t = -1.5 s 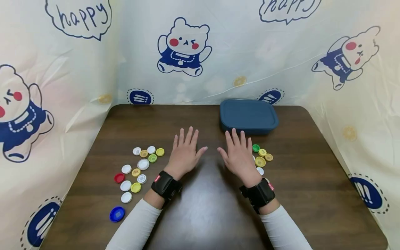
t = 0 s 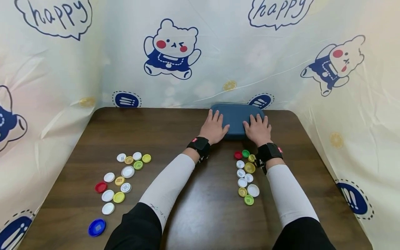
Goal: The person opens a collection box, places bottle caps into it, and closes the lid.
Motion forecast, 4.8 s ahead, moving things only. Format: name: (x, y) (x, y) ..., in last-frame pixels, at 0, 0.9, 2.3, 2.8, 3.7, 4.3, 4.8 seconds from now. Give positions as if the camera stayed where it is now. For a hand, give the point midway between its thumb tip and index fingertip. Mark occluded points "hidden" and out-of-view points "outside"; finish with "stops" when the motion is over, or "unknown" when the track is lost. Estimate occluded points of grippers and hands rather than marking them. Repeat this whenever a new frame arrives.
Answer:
blue plastic box: (236, 125) (220, 131) (198, 165) (195, 175) stops
blue plastic lid: (236, 119) (220, 124) (198, 159) (195, 170) stops
left hand: (219, 120) (199, 125) (172, 161) (168, 173) (154, 168) (151, 161) (149, 159)
right hand: (243, 118) (226, 125) (206, 160) (205, 171) (223, 166) (209, 173) (188, 193)

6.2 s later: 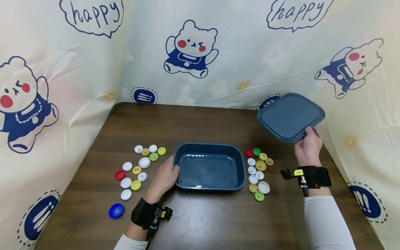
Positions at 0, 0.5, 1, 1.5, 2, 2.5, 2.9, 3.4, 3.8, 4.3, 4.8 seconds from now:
blue plastic lid: (291, 117) (289, 124) (280, 124) stops
green bottle cap: (257, 152) (257, 152) (257, 152) (257, 152) (257, 150) (256, 151) (258, 147) (250, 145) (235, 152) (228, 159) (223, 162)
right hand: (301, 125) (293, 130) (292, 132) (256, 143) (249, 153) (248, 153) (250, 151) (242, 147) (226, 154) (219, 161) (222, 154)

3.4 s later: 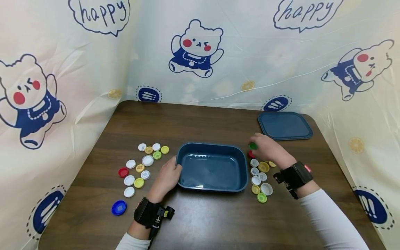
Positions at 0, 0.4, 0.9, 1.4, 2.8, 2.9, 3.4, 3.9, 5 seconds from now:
green bottle cap: (253, 146) (238, 152) (231, 160) (225, 163) stops
red bottle cap: (251, 154) (251, 154) (251, 154) hidden (250, 152) (250, 153) (253, 147) (240, 151) (231, 172)
right hand: (245, 148) (229, 154) (222, 162) (225, 155) (243, 153) (243, 153) (245, 149) (233, 153) (224, 167)

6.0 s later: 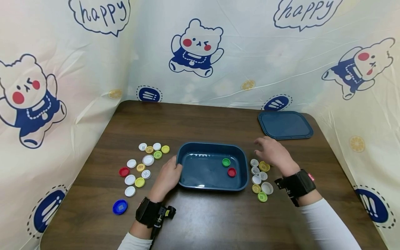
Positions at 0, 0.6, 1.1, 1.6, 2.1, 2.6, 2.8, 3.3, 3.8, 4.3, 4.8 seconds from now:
yellow bottle cap: (266, 156) (264, 156) (264, 155) (263, 149) (248, 151) (231, 162) (226, 165) (223, 168) (222, 173) stops
right hand: (250, 148) (256, 154) (257, 155) (257, 153) (239, 154) (222, 164) (217, 167) (214, 169) (218, 166) (241, 157) (266, 159)

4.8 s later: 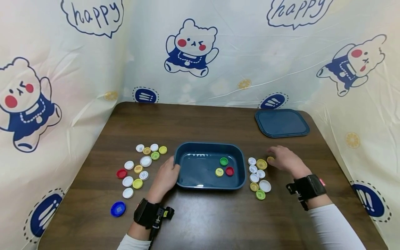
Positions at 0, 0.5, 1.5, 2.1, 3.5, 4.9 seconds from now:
small gold bottle cap: (271, 160) (271, 160) (249, 153) (229, 172) (229, 181) (229, 181)
right hand: (263, 158) (264, 160) (241, 156) (221, 175) (239, 156) (252, 164)

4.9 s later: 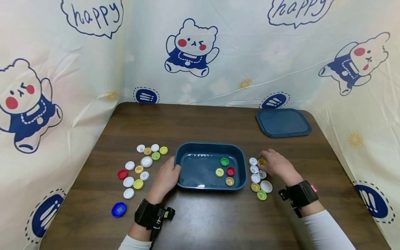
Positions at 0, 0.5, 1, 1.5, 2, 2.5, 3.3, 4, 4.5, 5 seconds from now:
large gold bottle cap: (262, 162) (262, 162) (259, 154) (237, 159) (221, 171) (215, 180) stops
white bottle cap: (253, 161) (253, 161) (253, 161) (253, 161) (253, 161) (253, 161) (253, 161) (252, 160) (252, 160) (247, 151)
right hand: (253, 164) (253, 164) (251, 157) (228, 162) (212, 173) (208, 177) (236, 153) (244, 159) (244, 159) (239, 153)

